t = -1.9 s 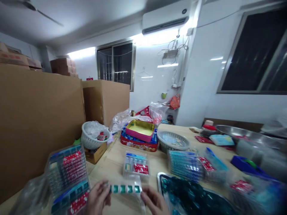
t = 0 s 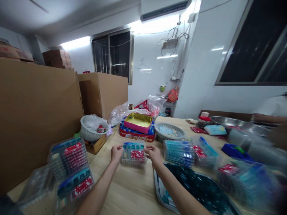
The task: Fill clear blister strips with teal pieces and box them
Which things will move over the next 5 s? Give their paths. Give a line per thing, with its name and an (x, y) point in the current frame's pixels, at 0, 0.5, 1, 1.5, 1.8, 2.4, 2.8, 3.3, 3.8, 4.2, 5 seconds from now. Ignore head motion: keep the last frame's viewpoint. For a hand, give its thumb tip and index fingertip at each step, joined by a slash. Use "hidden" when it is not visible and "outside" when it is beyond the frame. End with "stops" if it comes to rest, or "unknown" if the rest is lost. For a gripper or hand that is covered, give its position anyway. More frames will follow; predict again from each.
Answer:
clear blister sheet with a row of teal pieces: (134, 151) (79, 181) (80, 181) (79, 189) stops
clear stationery tray with blue pen and red card: (134, 153) (79, 183) (80, 183) (79, 191) stops
clear stationery tray with blue pen and red card: hidden (134, 155) (134, 155) (135, 154) (128, 173) (125, 188) stops
stack of clear stationery trays: (134, 161) (134, 161) (134, 161) (135, 159) (128, 179) (125, 195) stops
left hand: (123, 148)/(123, 146) (66, 180)/(66, 180) (79, 179)/(71, 169) (139, 168)/(142, 146) (134, 190)/(137, 161) outside unknown
right hand: (144, 148)/(147, 148) (97, 168)/(99, 168) (102, 183)/(104, 180) unknown

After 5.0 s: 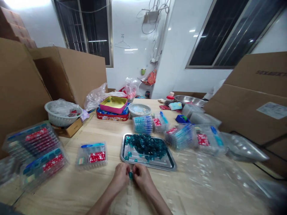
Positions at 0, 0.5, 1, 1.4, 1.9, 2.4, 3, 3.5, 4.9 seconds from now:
small teal piece: hidden hidden (148, 158) (141, 168) (139, 169) (137, 173) (138, 177) (137, 179) (131, 181)
left hand: (127, 174)/(131, 174) (129, 174)/(132, 175) (129, 170)/(130, 171) (142, 170)/(141, 171) (139, 171)/(139, 171) (138, 173)/(138, 173) (140, 176)/(137, 175) (137, 179)/(134, 176) (130, 181)/(133, 182)
right hand: (136, 175)/(133, 174) (137, 176)/(132, 174) (153, 161)/(148, 159) (143, 172)/(142, 172) (141, 173)/(139, 173) (139, 174)/(139, 170) (139, 179)/(139, 175) (138, 180)/(141, 175) (156, 160)/(152, 158)

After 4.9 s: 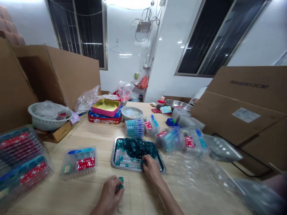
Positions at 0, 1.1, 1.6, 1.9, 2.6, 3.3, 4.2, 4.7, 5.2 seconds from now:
small teal piece: (143, 160) (120, 196) stops
small teal piece: hidden hidden hidden hidden (123, 180) (123, 183) (119, 191) (117, 197) (117, 193)
small teal piece: hidden hidden hidden hidden (118, 181) (113, 178) (111, 191) stops
left hand: (120, 188)/(123, 188) (115, 197)/(121, 196) unknown
right hand: (146, 164)/(143, 161) (125, 193)/(121, 195) (128, 189)/(124, 191) (136, 154)/(133, 154) (126, 182)/(127, 179) (123, 185)/(127, 184) (120, 201)/(123, 193) (118, 203)/(119, 198) (121, 197)/(121, 197)

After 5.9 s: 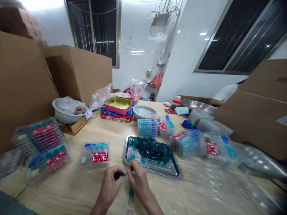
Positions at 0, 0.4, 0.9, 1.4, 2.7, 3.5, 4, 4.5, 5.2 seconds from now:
small teal piece: (123, 174) (120, 177) (121, 180) (125, 180) (134, 187) (132, 202) (133, 199) stops
small teal piece: (117, 176) (113, 178) (115, 182) (118, 183) (125, 186) (123, 197) (124, 196) (127, 194) (133, 201)
left hand: (123, 179)/(125, 179) (123, 177)/(120, 175) (125, 184)/(123, 178) (127, 186)/(127, 178) (135, 198)/(132, 188) (126, 201)/(130, 200) (130, 189)/(129, 187) (123, 176)/(131, 178) (134, 198)/(131, 193)
right hand: (133, 166)/(131, 170) (138, 157)/(133, 156) (138, 158)/(136, 161) (136, 160)/(139, 160) (135, 194)/(137, 184) (132, 201)/(136, 201) (139, 199)/(133, 198) (131, 200)/(127, 197) (135, 197)/(135, 192)

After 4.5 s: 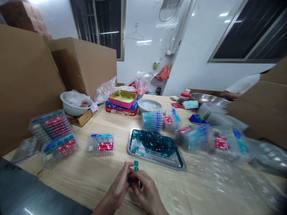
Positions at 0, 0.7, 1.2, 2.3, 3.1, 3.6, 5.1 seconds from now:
clear blister sheet with five pockets: (136, 177) (136, 177) (136, 177) (136, 177) (136, 177) (136, 177) (105, 170)
small teal piece: (136, 163) (136, 163) (136, 163) (136, 163) (136, 163) (136, 163) (89, 170)
small teal piece: (136, 169) (136, 169) (136, 169) (136, 169) (136, 169) (136, 169) (97, 168)
small teal piece: (136, 177) (136, 177) (136, 177) (136, 177) (136, 177) (136, 177) (105, 167)
small teal piece: (136, 184) (136, 184) (136, 184) (136, 184) (136, 184) (136, 184) (113, 165)
small teal piece: (130, 179) (136, 185) (138, 195) (137, 194) (137, 192) (136, 191) (119, 164)
left hand: (126, 163)/(135, 165) (137, 183)/(134, 178) (134, 195)/(135, 190) (134, 194)/(137, 196) (134, 189)/(138, 196) (131, 196)/(136, 196) (89, 165)/(92, 161)
right hand: (134, 184)/(130, 182) (138, 182)/(138, 178) (137, 193)/(141, 193) (141, 194)/(140, 194) (142, 189)/(138, 193) (139, 190)/(135, 196) (118, 161)/(117, 158)

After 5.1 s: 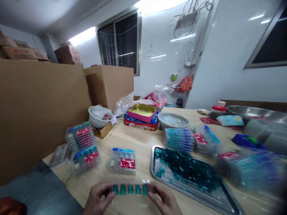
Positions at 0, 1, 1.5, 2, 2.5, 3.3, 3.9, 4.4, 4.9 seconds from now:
clear stationery tray with blue pen and red card: (123, 161) (122, 161) (96, 151) (85, 156) (88, 158) stops
clear blister sheet with five pockets: (130, 193) (122, 158) (96, 149) (84, 154) (88, 155) stops
small teal piece: (115, 189) (115, 154) (88, 150) (76, 154) hidden hidden hidden hidden hidden
small teal piece: (123, 189) (119, 154) (93, 148) (80, 152) hidden hidden hidden hidden hidden
small teal piece: (130, 189) (123, 155) (98, 146) (85, 150) hidden hidden hidden hidden hidden
small teal piece: (139, 189) (128, 155) (103, 144) (89, 148) hidden hidden hidden hidden hidden
small teal piece: (145, 189) (132, 155) (107, 142) (93, 146) hidden hidden hidden hidden hidden
small teal piece: hidden hidden hidden hidden hidden hidden (179, 176) (178, 185) (177, 201)
left hand: (113, 182)/(115, 179) (111, 153)/(112, 155) (85, 150)/(84, 150) (73, 156)/(72, 158) (120, 183)/(117, 171) outside unknown
right hand: (144, 184)/(142, 181) (133, 158)/(135, 159) (110, 144)/(111, 144) (99, 148)/(97, 149) (136, 193)/(134, 183) outside (181, 179)/(174, 171) (179, 188)/(178, 182) (181, 209)/(180, 200)

